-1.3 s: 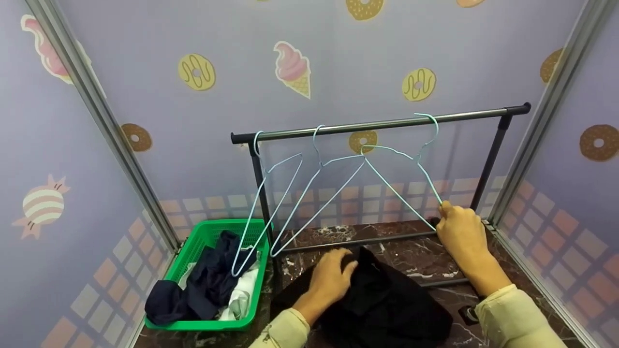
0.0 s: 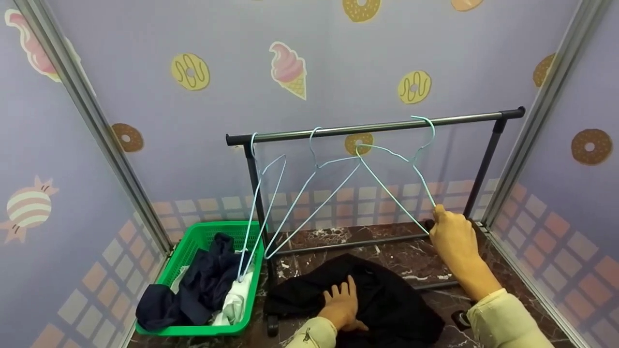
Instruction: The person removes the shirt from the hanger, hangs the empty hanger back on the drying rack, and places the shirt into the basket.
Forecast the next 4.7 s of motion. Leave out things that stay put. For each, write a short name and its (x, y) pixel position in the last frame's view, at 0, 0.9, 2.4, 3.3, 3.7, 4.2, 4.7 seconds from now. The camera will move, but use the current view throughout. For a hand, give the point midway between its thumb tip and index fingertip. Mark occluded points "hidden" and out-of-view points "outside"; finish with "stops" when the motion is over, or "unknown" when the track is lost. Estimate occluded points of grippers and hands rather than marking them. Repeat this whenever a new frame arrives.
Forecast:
black shirt: (360, 298) (346, 299) (263, 294) (199, 273) (183, 252) (206, 261) (208, 272)
mint green wire hanger: (402, 179) (409, 180) (423, 188) stops
left hand: (356, 297) (329, 277) (224, 264) (151, 252) (132, 236) (187, 245) (228, 263)
right hand: (437, 215) (444, 214) (404, 227) (403, 233) (401, 235) (396, 239) (391, 243)

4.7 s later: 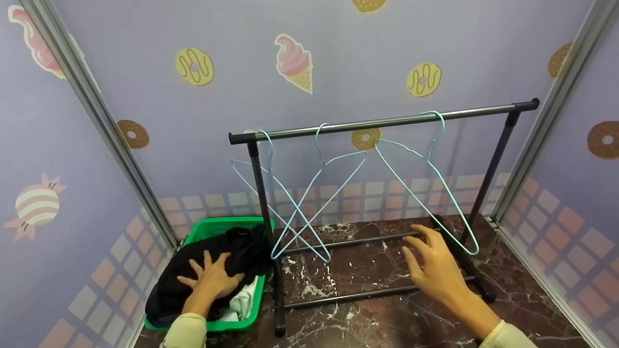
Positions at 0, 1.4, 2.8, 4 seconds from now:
mint green wire hanger: (428, 185) (427, 182) (335, 191) (332, 195)
left hand: (234, 259) (228, 273) (227, 275) (228, 267)
right hand: (400, 240) (450, 218) (353, 226) (402, 240)

